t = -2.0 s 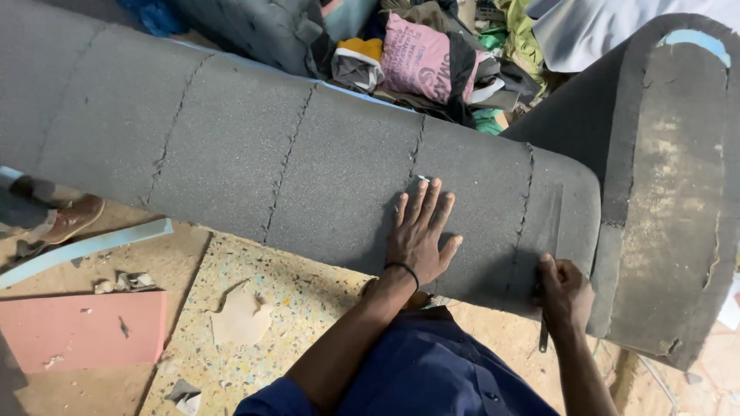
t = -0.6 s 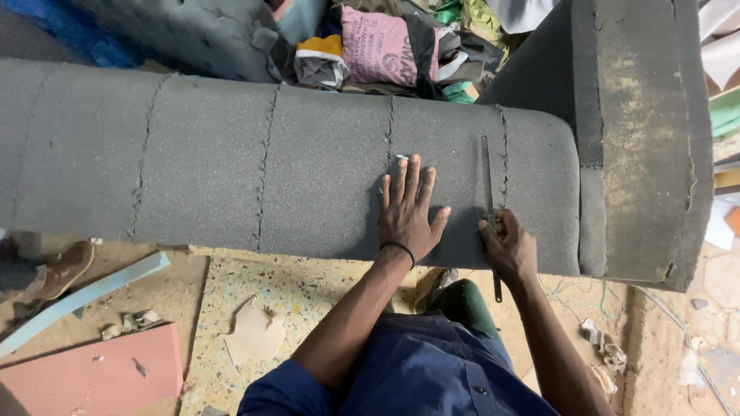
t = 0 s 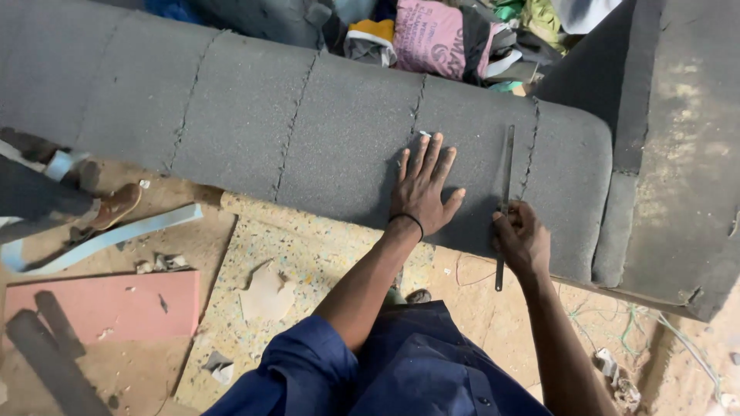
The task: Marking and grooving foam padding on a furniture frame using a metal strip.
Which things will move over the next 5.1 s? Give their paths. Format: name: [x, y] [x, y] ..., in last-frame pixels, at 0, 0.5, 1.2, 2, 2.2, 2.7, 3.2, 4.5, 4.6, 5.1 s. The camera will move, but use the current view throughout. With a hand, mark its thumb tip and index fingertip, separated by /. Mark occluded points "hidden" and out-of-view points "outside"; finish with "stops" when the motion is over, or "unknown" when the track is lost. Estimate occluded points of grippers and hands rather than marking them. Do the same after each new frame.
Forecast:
thin metal strip (hacksaw blade): [505, 208] [512, 203] [511, 197] [419, 109] [426, 105] [434, 99] [404, 177] [421, 348] [463, 348] [542, 205]
left hand: [463, 192]/[453, 149] [465, 191]/[455, 147] [457, 193]/[448, 152] [380, 119]/[370, 83] [379, 117]/[370, 84] [378, 118]/[368, 83] [378, 121]/[366, 83] [381, 118]/[369, 78] [385, 118]/[371, 80] [455, 199]/[448, 149]
right hand: [496, 216]/[503, 209] [500, 211]/[503, 207] [503, 203]/[503, 208] [418, 111]/[419, 94] [423, 104]/[425, 91] [422, 98]/[424, 90] [395, 177]/[402, 161] [405, 378]/[430, 341] [447, 362]/[483, 330] [534, 217]/[544, 191]

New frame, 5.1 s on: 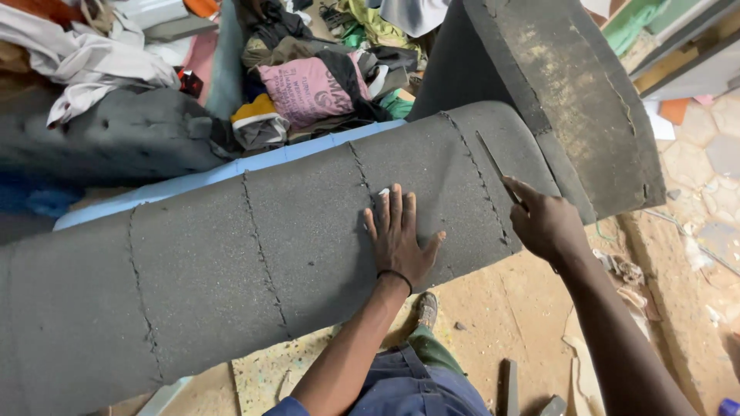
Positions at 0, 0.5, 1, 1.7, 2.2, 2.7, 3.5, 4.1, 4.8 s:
thin metal strip (hacksaw blade): [515, 198] [477, 138] [479, 141] [508, 219] [523, 268] [537, 303] [481, 211] [467, 207] [440, 215]
left hand: [446, 234]/[411, 196] [449, 233]/[414, 193] [446, 236]/[414, 193] [443, 234]/[411, 194] [442, 232]/[415, 192] [443, 230]/[416, 191] [444, 259]/[406, 233] [434, 262]/[398, 234] [268, 216]/[247, 191]
right hand: [516, 211]/[507, 185] [477, 143]/[464, 127] [467, 147]/[458, 136] [516, 242]/[499, 214] [537, 293]/[520, 259] [563, 339]/[541, 303] [480, 218]/[479, 227] [455, 230]/[463, 229] [429, 220]/[439, 233]

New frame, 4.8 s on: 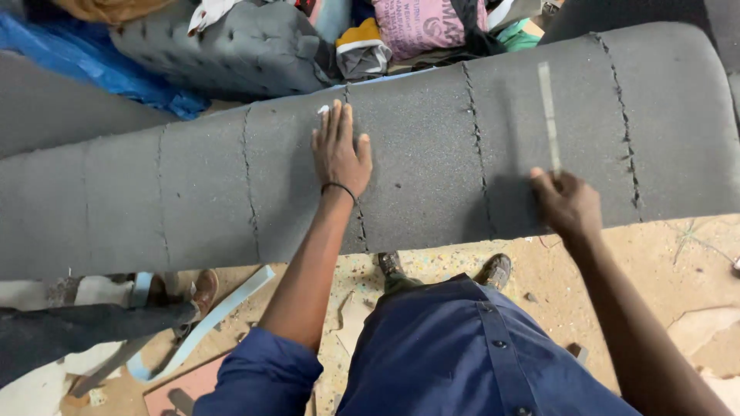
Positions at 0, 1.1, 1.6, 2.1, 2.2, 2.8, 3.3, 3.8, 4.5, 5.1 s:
thin metal strip (hacksaw blade): [556, 165] [551, 170] [544, 171] [363, 131] [357, 126] [358, 100] [355, 154] [367, 221] [383, 290] [407, 321]
left hand: [365, 136]/[350, 106] [353, 101]/[351, 87] [349, 109]/[344, 91] [345, 139]/[328, 111] [344, 138]/[328, 111] [339, 138]/[324, 112] [341, 135]/[327, 110] [344, 137]/[328, 111] [329, 219]/[301, 188] [329, 218]/[304, 187]
right hand: [541, 169]/[549, 188] [522, 180]/[541, 198] [531, 185]/[537, 191] [360, 144]/[360, 119] [355, 136]/[355, 116] [344, 107]/[352, 102] [343, 152]/[344, 134] [367, 244]/[367, 214] [391, 327]/[384, 288] [409, 347]/[412, 300]

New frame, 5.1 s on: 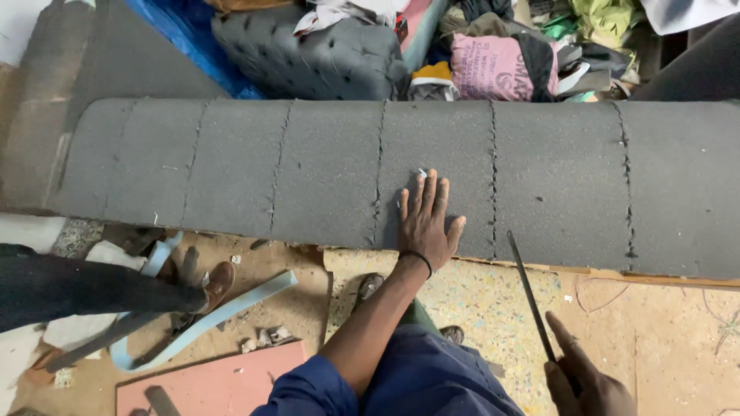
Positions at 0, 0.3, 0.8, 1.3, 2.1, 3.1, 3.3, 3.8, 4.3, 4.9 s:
thin metal strip (hacksaw blade): [543, 335] [476, 256] [375, 135] [381, 118] [373, 170] [374, 303] [381, 330] [361, 183] [348, 172] [348, 175]
left hand: [463, 216]/[446, 180] [421, 183]/[417, 162] [369, 136]/[363, 103] [370, 134]/[359, 108] [368, 135]/[361, 105] [368, 134]/[361, 102] [356, 141]/[352, 110] [278, 124]/[272, 104] [282, 123]/[274, 103] [285, 124]/[275, 103]
right hand: [549, 363]/[550, 314] [479, 280]/[482, 237] [376, 152]/[376, 135] [376, 118]/[380, 115] [367, 185]/[374, 167] [367, 342]/[376, 303] [366, 322]/[374, 283] [353, 218]/[362, 186] [341, 194]/[352, 173] [346, 194]/[354, 174]

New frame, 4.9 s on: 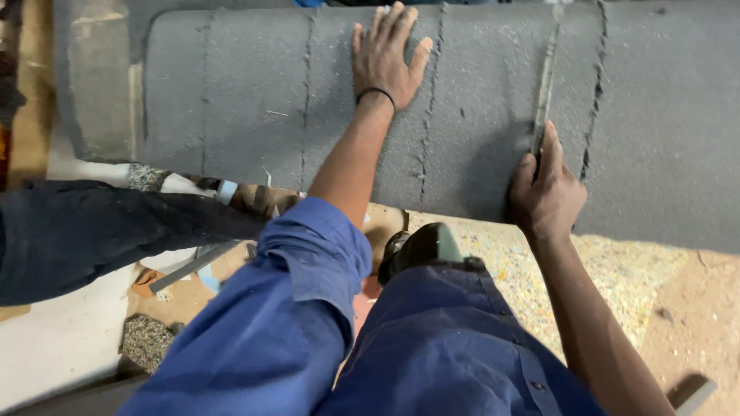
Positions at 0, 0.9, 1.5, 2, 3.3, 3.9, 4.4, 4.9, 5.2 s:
thin metal strip (hacksaw blade): [540, 127] [551, 130] [432, 40] [438, 18] [419, 224] [469, 359] [431, 151] [428, 209] [431, 270]
left hand: [429, 43]/[414, 9] [431, 47]/[418, 8] [431, 33]/[430, 10] [427, 17]/[416, 14] [428, 18]/outside [431, 24]/outside [390, 60]/[387, 15] [363, 112]/[354, 67] [360, 111]/[351, 68]
right hand: [533, 155]/[549, 125] [532, 157]/[556, 130] [432, 70]/[431, 44] [427, 26]/[437, 21] [411, 250]/[421, 216] [451, 391]/[476, 351] [431, 172]/[434, 161] [418, 230]/[426, 222] [418, 288]/[429, 274]

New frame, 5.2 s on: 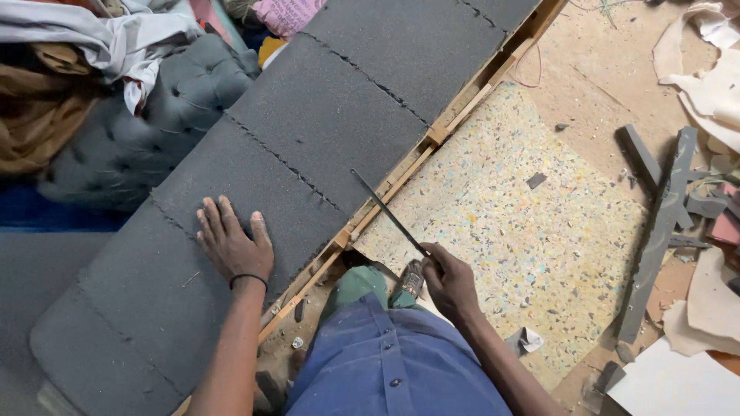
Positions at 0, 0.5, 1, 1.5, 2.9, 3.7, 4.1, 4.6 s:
thin metal strip (hacksaw blade): [416, 244] [463, 221] [370, 216] [223, 251] [203, 260] [335, 344] [483, 296] [533, 241]
left hand: [256, 215]/[221, 199] [261, 214]/[223, 205] [263, 223]/[214, 216] [162, 234]/[123, 231] [159, 237]/[119, 233] [143, 238]/[112, 232] [161, 238]/[121, 236] [324, 201]/[282, 194]
right hand: [426, 264]/[419, 248] [469, 247]/[464, 223] [392, 247]/[376, 212] [257, 276]/[225, 254] [218, 283]/[207, 257] [358, 374]/[334, 346] [481, 325]/[490, 286] [551, 260]/[554, 265]

